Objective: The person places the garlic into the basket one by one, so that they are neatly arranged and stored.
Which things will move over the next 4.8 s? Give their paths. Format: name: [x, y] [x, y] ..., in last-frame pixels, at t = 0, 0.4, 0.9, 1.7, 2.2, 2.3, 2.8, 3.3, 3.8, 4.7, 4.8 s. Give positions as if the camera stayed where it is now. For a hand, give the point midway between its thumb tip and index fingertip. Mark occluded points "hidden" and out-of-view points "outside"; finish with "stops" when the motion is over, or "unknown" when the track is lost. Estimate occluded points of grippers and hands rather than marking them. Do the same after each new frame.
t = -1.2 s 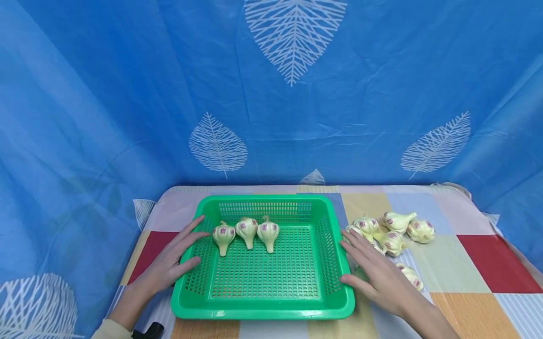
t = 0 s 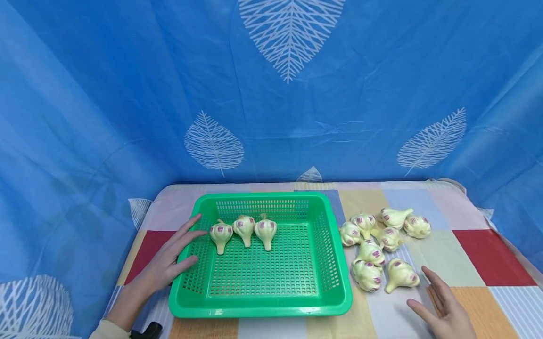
garlic bulb: [401, 274] [401, 274] [402, 274] [407, 274] [417, 265] [418, 261] [405, 241] [370, 231] [330, 223] [288, 227] [287, 228]
right hand: [419, 282] [423, 279] [403, 267] [408, 269] [419, 261] [420, 257] [408, 237] [371, 227] [329, 220] [285, 230] [283, 231]

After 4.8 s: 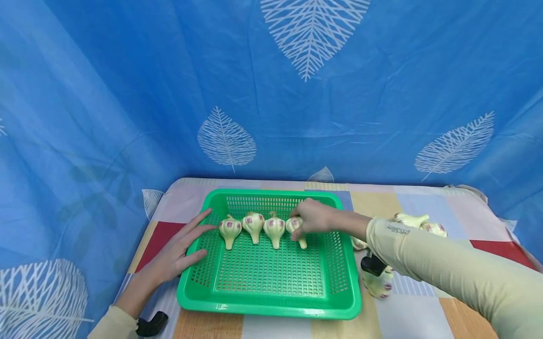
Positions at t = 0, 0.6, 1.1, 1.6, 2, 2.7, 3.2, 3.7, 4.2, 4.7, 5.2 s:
right hand: [292, 230] [292, 238] [295, 231] [299, 228] [314, 231] [358, 248] [388, 267] [412, 286] [411, 295] [450, 267] [449, 238]

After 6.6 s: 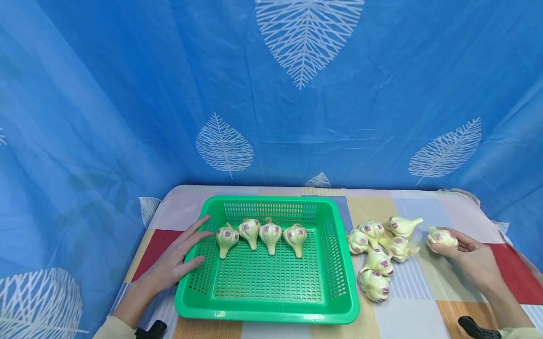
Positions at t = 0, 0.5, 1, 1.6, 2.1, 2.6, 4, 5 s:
garlic bulb: [442, 240] [447, 229] [409, 223] [357, 235] [315, 243] [274, 252] [234, 257] [235, 253]
right hand: [445, 238] [446, 226] [410, 222] [356, 235] [310, 246] [269, 261] [233, 266] [229, 241]

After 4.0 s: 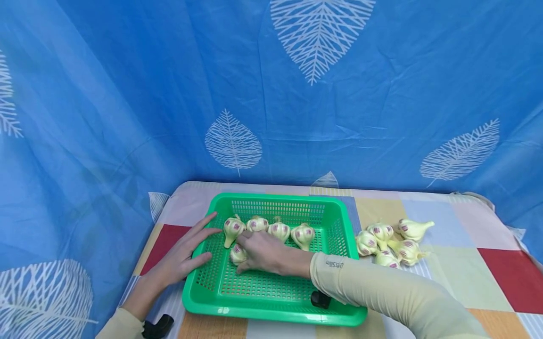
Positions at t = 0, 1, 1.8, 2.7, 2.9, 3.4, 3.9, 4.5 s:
garlic bulb: [383, 287] [383, 287] [383, 287] [383, 287] [383, 287] [383, 287] [383, 287] [378, 277]
right hand: [239, 263] [236, 237] [294, 233] [365, 268] [387, 273] [408, 294] [390, 299] [382, 283]

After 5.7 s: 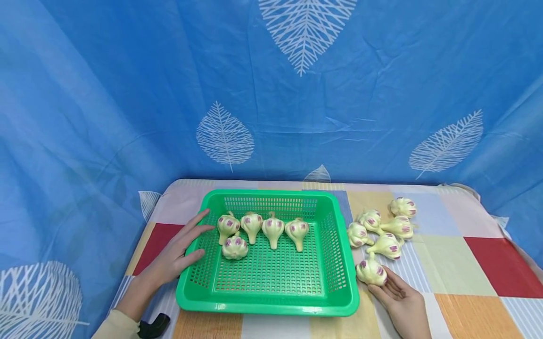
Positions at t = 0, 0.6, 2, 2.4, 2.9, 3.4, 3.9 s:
garlic bulb: [372, 271] [377, 264] [293, 257] [271, 255] [259, 251] [256, 246] [256, 246]
right hand: [379, 276] [386, 270] [299, 258] [277, 256] [265, 257] [263, 254] [269, 254]

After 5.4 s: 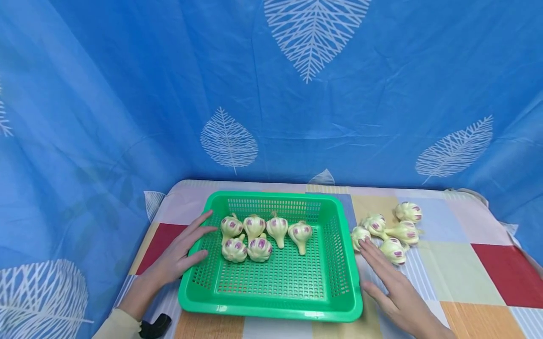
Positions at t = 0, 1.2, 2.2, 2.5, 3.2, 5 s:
garlic bulb: [393, 250] [393, 250] [392, 251] [397, 249] [392, 233] [282, 254]
right hand: [363, 267] [405, 254] [399, 248] [405, 246] [401, 231] [281, 261]

